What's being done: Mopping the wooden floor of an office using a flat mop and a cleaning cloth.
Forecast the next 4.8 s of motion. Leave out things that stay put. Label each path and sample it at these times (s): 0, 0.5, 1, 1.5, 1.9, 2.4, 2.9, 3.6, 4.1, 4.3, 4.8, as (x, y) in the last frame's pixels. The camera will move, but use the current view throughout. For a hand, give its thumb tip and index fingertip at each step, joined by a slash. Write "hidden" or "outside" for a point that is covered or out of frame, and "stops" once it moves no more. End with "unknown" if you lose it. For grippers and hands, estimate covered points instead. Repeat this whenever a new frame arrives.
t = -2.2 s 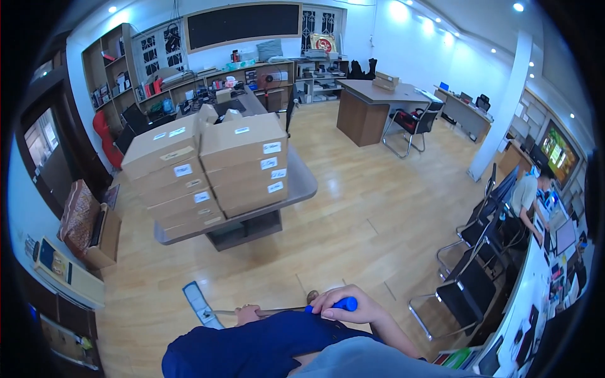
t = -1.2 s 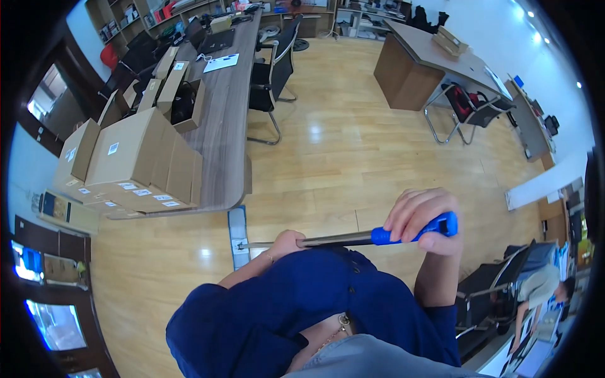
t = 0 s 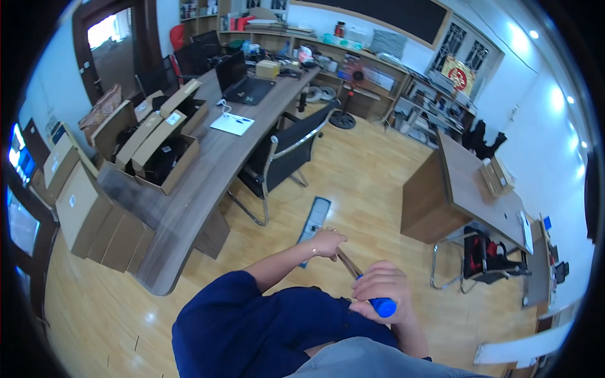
flat mop with blue grip: (347, 262) (411, 199) (434, 172) (423, 170) (385, 181) (390, 177) (397, 201) stops
gray-blue cloth face mask: hidden hidden (483, 200) (441, 209) (408, 215) (371, 220) (319, 199) (336, 186) (338, 176) (347, 166) (402, 162)
left hand: (336, 258)/(340, 243) (441, 252)/(445, 240) (480, 191)/(470, 195) (468, 233)/(460, 224) (438, 231)/(438, 215) (412, 202)/(393, 199) (309, 182)/(315, 181) (290, 189)/(312, 187) (304, 184)/(307, 185) (306, 170)/(308, 172) (363, 184)/(365, 183)
right hand: (353, 303)/(364, 297) (455, 181)/(450, 182) (467, 153)/(461, 155) (434, 155)/(435, 150) (387, 175)/(388, 163) (400, 164)/(399, 154) (378, 164)/(359, 164) (358, 163)/(352, 164) (365, 153)/(360, 153) (378, 152)/(370, 150) (453, 168)/(446, 165)

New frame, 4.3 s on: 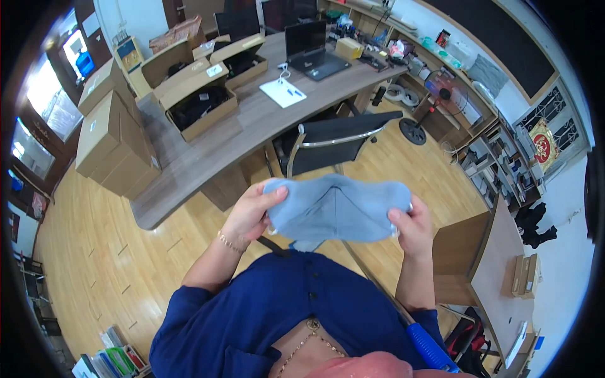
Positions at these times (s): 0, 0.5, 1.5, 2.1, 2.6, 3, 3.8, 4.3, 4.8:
flat mop with blue grip: (375, 283) (375, 283) (375, 283) (375, 283) (375, 283) (375, 283) (318, 282) (395, 246) (397, 244)
gray-blue cloth face mask: (337, 209) (340, 298) (391, 330) (332, 312) (321, 222) (311, 237) (292, 264) (424, 281) (325, 294)
left hand: (282, 191)/(289, 192) (219, 300)/(247, 292) (306, 332)/(340, 324) (310, 291)/(322, 283) (274, 218)/(274, 208) (288, 221)/(303, 202) (306, 258)/(323, 249) (404, 337)/(423, 323) (410, 333)/(428, 314)
right hand: (391, 211)/(386, 201) (440, 337)/(431, 330) (519, 371)/(496, 376) (403, 358)/(397, 351) (374, 206)/(372, 197) (338, 222)/(328, 207) (431, 367)/(416, 377) (528, 251)/(526, 229) (524, 254)/(524, 233)

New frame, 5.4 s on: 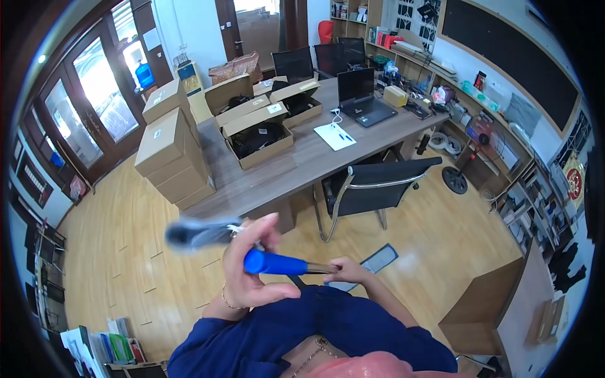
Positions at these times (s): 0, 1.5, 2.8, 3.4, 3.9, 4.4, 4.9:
flat mop with blue grip: (320, 268) (399, 310) (463, 225) (469, 194) (453, 181) (457, 175) (475, 197)
gray-blue cloth face mask: (200, 233) (403, 260) (445, 173) (474, 167) (470, 167) (467, 152) (479, 175)
left hand: (293, 279)/(275, 223) (393, 290)/(389, 284) (463, 212)/(464, 205) (477, 182)/(475, 176) (480, 187)/(476, 180) (474, 169)/(471, 164) (478, 185)/(477, 181)
right hand: (326, 279)/(334, 275) (377, 319)/(380, 319) (446, 255)/(448, 256) (446, 223)/(447, 222) (423, 201)/(424, 199) (433, 195)/(435, 194) (457, 222)/(459, 222)

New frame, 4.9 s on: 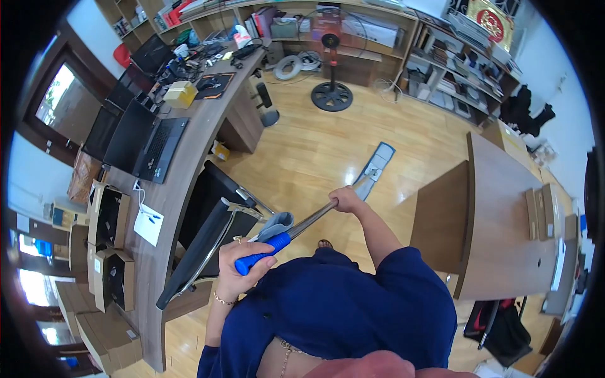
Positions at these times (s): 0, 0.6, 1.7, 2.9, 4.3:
flat mop with blue grip: (314, 217) (279, 304) outside outside outside
gray-blue cloth face mask: (274, 227) (213, 335) outside hidden outside
left hand: (274, 262)/(270, 252) (210, 365)/(204, 351) outside unknown
right hand: (334, 206)/(336, 204) (309, 278)/(311, 276) (311, 368)/(317, 364) outside outside

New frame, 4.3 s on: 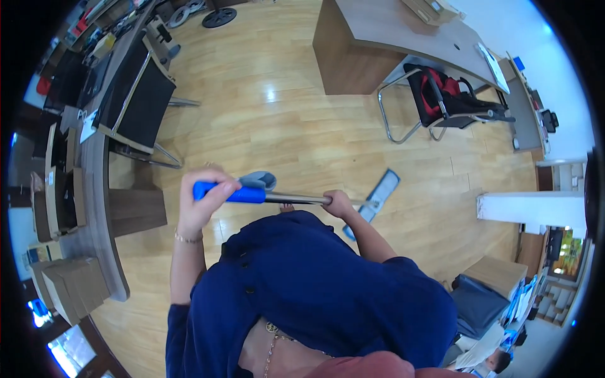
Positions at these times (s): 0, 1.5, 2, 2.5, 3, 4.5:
flat mop with blue grip: (302, 199) (215, 321) (200, 247) (256, 189) (223, 229) (235, 203)
gray-blue cloth face mask: (256, 180) outside (157, 326) (187, 231) (153, 326) hidden
left hand: (235, 186)/(236, 187) outside (174, 350)/(172, 343) (180, 244)/(180, 240) (185, 356)/(163, 333) (258, 182)/(251, 184)
right hand: (322, 204)/(329, 203) (225, 286)/(221, 280) (223, 221)/(223, 212) (279, 180)/(289, 172) (253, 197)/(256, 191) (365, 208)/(382, 157)

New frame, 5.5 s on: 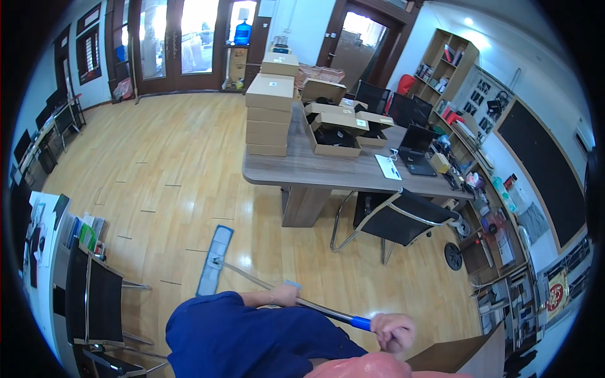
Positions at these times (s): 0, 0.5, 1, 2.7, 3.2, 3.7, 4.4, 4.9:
flat mop with blue grip: (310, 305) (356, 316) (317, 289) (445, 320) (438, 296) (430, 256) (442, 246) (453, 263)
gray-blue cloth face mask: (292, 287) (349, 324) hidden (435, 317) (443, 277) (464, 213) (459, 220) (474, 227)
left hand: (298, 305)/(293, 304) (356, 323)/(348, 318) (353, 334)/(348, 328) (421, 319)/(422, 316) (447, 263)/(450, 265) (465, 243)/(460, 239) (466, 241)/(462, 242) (477, 251)/(472, 250)
right hand: (397, 331)/(384, 331) (460, 358)/(442, 362) outside/(439, 370) (465, 332)/(469, 329) (433, 285)/(435, 289) (410, 264)/(410, 266) (428, 253)/(427, 253) (438, 271)/(437, 273)

